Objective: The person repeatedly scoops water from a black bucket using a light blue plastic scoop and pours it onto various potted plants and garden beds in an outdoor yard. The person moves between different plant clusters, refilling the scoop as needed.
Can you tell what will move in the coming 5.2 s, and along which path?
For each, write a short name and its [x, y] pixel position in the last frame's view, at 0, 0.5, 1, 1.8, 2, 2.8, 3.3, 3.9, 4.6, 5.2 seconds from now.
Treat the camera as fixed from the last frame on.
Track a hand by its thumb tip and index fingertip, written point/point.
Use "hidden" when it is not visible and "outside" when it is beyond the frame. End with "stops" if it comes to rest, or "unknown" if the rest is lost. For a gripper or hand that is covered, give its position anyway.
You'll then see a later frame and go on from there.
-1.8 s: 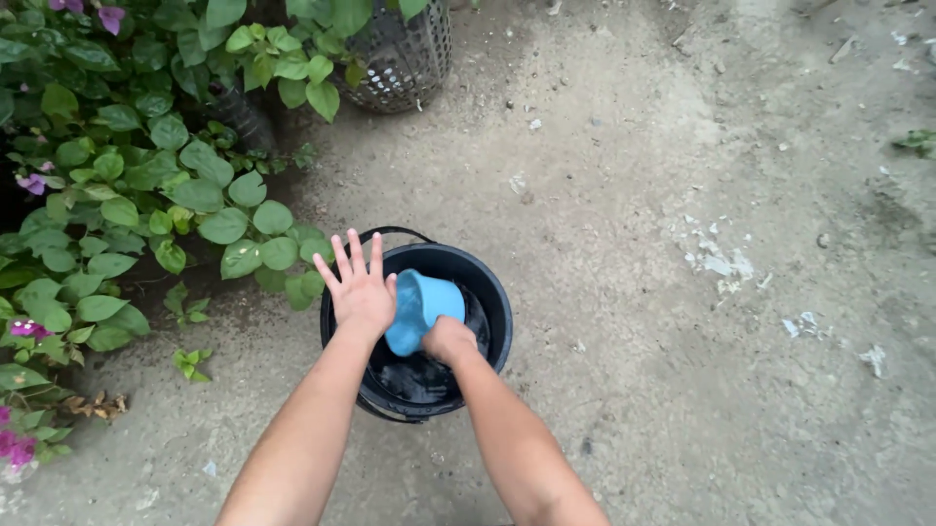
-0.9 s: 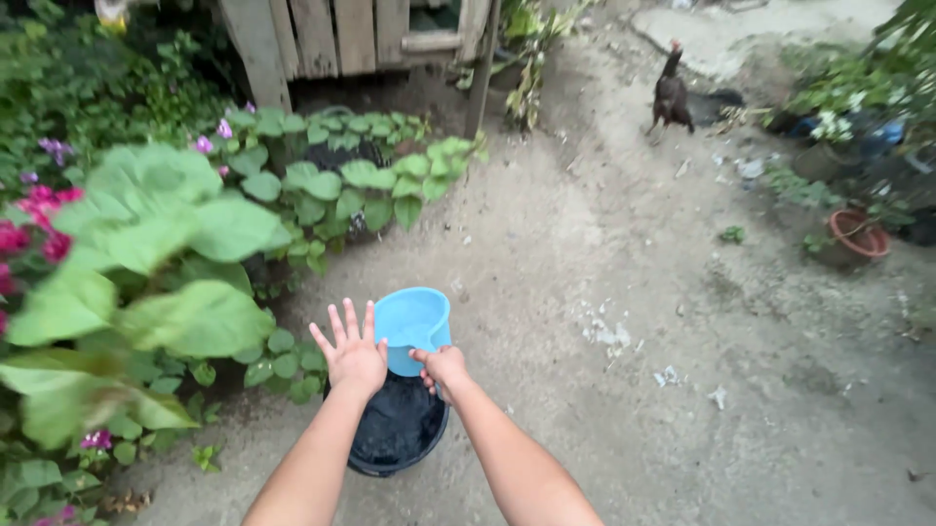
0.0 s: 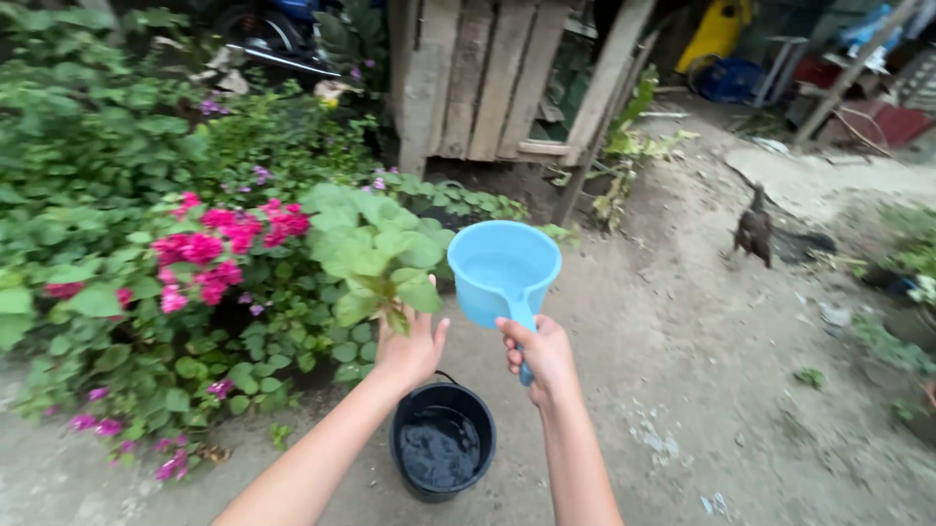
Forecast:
light blue plastic scoop: [503, 273] [366, 230] [100, 260] outside outside outside outside outside outside [22, 85]
left hand: [447, 323]/[430, 280] [308, 335]/[291, 319] [140, 331]/[112, 324] outside outside outside outside outside outside [20, 97]/[29, 83]
right hand: [497, 322]/[512, 328] [368, 305]/[392, 309] [126, 325]/[159, 326] outside outside outside outside outside outside [8, 105]/[16, 111]

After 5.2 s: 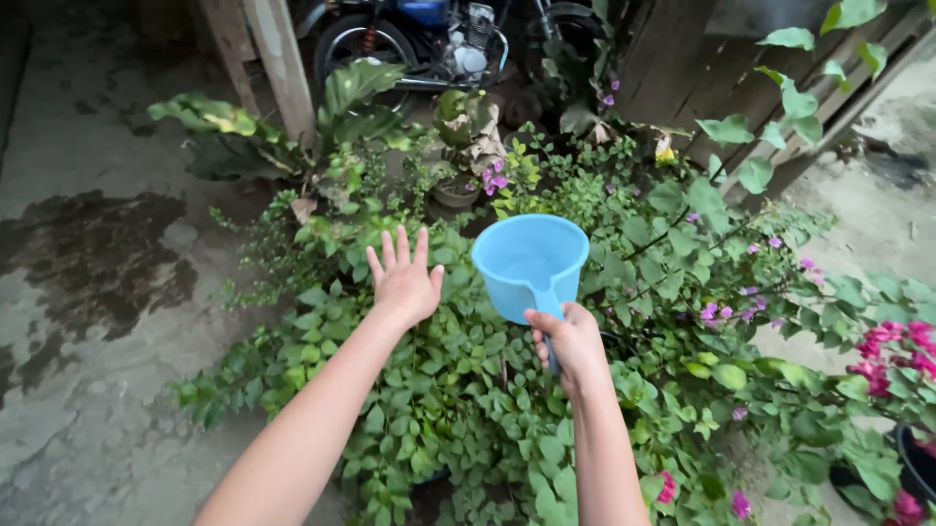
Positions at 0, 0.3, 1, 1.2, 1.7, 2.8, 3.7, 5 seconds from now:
light blue plastic scoop: [531, 267] [523, 225] [496, 216] [492, 217] [472, 206] [426, 195] [405, 196] [427, 179]
left hand: [441, 268]/[422, 233] [443, 232]/[430, 202] [450, 208]/[452, 185] [450, 211]/[455, 189] [443, 208]/[447, 186] [403, 197]/[412, 175] [402, 202]/[412, 180] [403, 193]/[410, 175]
right hand: [527, 313]/[540, 319] [517, 270]/[526, 280] [475, 257]/[480, 263] [470, 256]/[474, 262] [453, 247]/[459, 252] [405, 235]/[411, 240] [381, 239]/[387, 244] [410, 223]/[417, 229]

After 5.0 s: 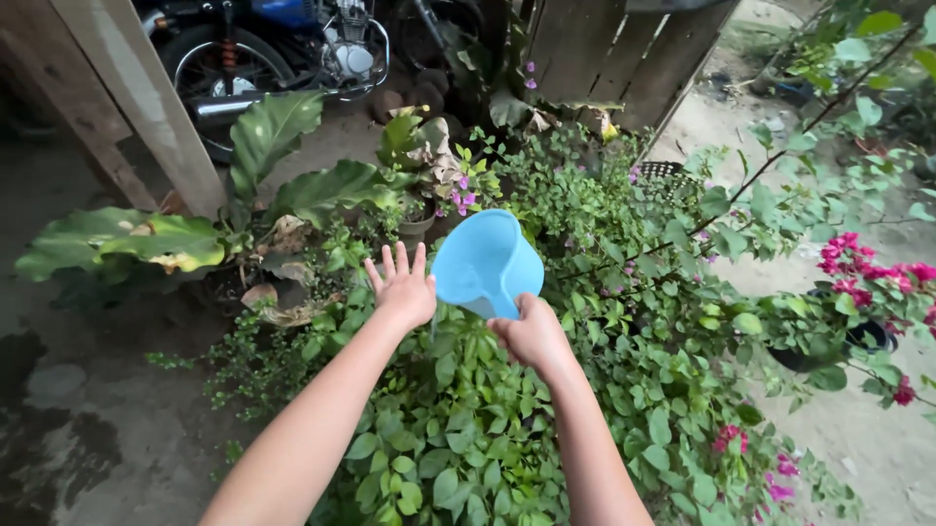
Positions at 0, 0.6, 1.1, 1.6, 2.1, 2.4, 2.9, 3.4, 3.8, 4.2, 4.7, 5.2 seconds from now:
light blue plastic scoop: [488, 264] [502, 257] [521, 245] [531, 234] [541, 235] [550, 237] [551, 238] [520, 238] [499, 237] [484, 242] [501, 254] [573, 284]
left hand: [430, 276]/[421, 248] [441, 273]/[429, 246] [461, 260]/[453, 234] [477, 252]/[470, 227] [484, 251]/[478, 227] [492, 253]/[486, 229] [493, 253]/[488, 229] [469, 251]/[462, 225] [450, 252]/[443, 225] [436, 257]/[428, 230] [456, 266]/[449, 237] [515, 286]/[514, 257]
right hand: [493, 326]/[500, 328] [506, 316]/[513, 316] [522, 297]/[531, 300] [525, 288]/[531, 295] [535, 286]/[542, 290] [543, 287]/[549, 292] [544, 291]/[552, 294] [518, 292]/[525, 294] [496, 296]/[505, 296] [485, 301]/[494, 303] [501, 316]/[510, 319] [561, 349]/[571, 352]

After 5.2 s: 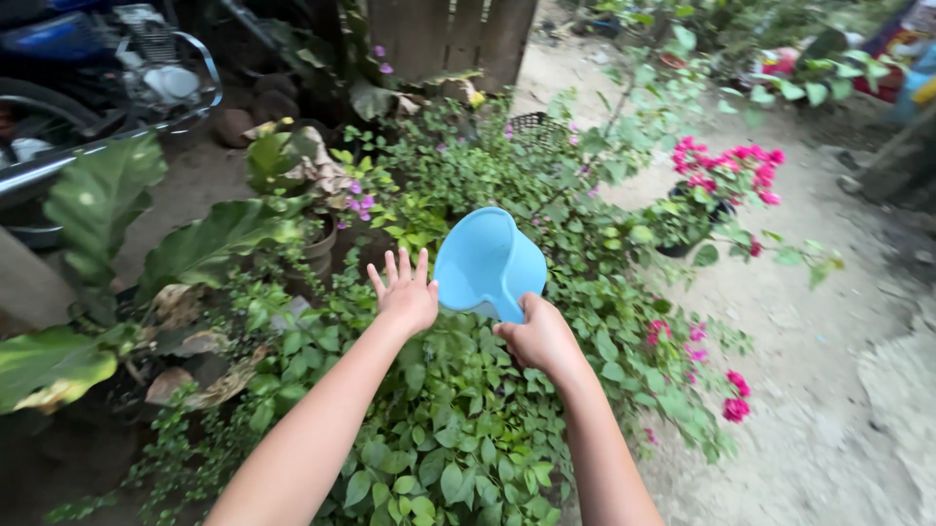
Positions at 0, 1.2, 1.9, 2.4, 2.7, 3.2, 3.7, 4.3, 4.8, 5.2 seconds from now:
light blue plastic scoop: [490, 264] [629, 312] [666, 298] [667, 278] [668, 271] [685, 264] [677, 256] [651, 246] [673, 262] [694, 267]
left hand: [434, 283]/[423, 254] [559, 307]/[553, 278] [586, 300]/[578, 274] [589, 290]/[582, 264] [593, 284]/[584, 261] [609, 277]/[601, 255] [602, 272]/[595, 250] [579, 265]/[570, 242] [596, 274]/[588, 251] [608, 279]/[600, 255]
right hand: [501, 330]/[510, 329] [623, 379]/[630, 380] [657, 360]/[670, 357] [660, 337]/[667, 335] [662, 327]/[667, 326] [678, 317]/[682, 318] [670, 309]/[676, 307] [647, 300]/[656, 298] [666, 316]/[674, 314] [682, 322]/[692, 321]

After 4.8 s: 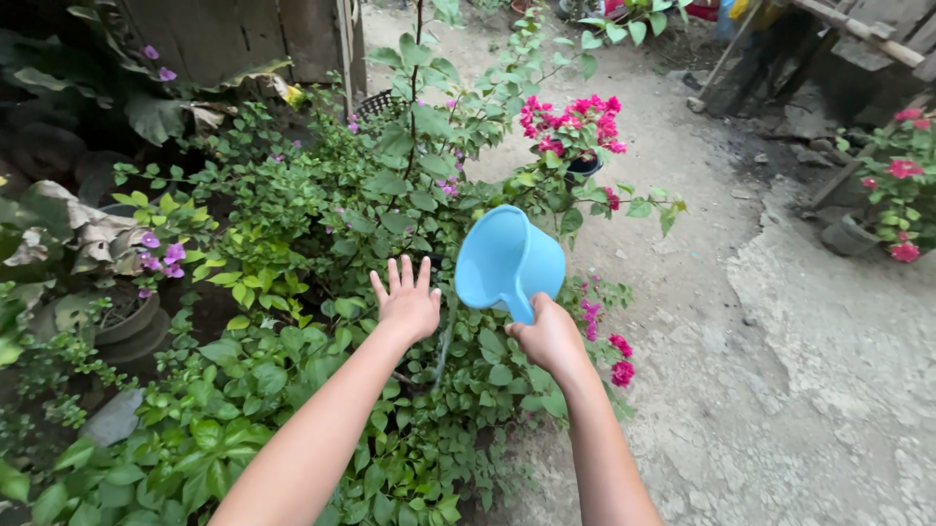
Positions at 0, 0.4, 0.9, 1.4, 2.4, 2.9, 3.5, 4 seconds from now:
light blue plastic scoop: [509, 262] [530, 264] [495, 262] [423, 270] [312, 274] [323, 259] [308, 274] [318, 324]
left hand: [437, 291]/[425, 262] [451, 293]/[440, 264] [417, 295]/[404, 265] [363, 308]/[349, 275] [251, 328]/[233, 295] [263, 319]/[247, 288] [263, 330]/[246, 298] [282, 354]/[267, 318]
right hand: [513, 330]/[524, 321] [529, 335]/[542, 326] [496, 337]/[515, 322] [435, 355]/[456, 334] [324, 357]/[349, 338] [330, 341]/[358, 324] [323, 362]/[347, 337] [336, 416]/[363, 390]

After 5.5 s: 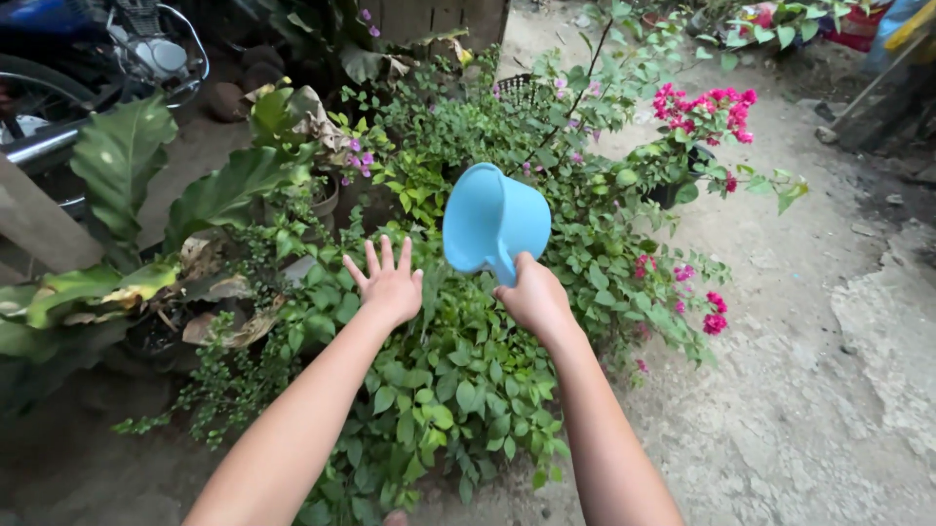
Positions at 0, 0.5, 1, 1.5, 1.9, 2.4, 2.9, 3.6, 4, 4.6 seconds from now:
light blue plastic scoop: [496, 221] [484, 225] [468, 201] [470, 199] [525, 223] [581, 248] [608, 257] [651, 258] [656, 256] [666, 250]
left hand: [417, 271]/[406, 243] [418, 269]/[409, 240] [407, 241]/[403, 213] [416, 239]/[413, 213] [467, 253]/[468, 226] [511, 272]/[512, 245] [531, 277]/[533, 250] unknown
right hand: [495, 294]/[514, 278] [481, 297]/[501, 282] [458, 271]/[480, 258] [455, 268]/[479, 258] [505, 289]/[527, 282] [553, 314]/[578, 308] [577, 320]/[602, 315] [628, 322]/[649, 314] [635, 319]/[655, 310] [640, 310]/[660, 303]

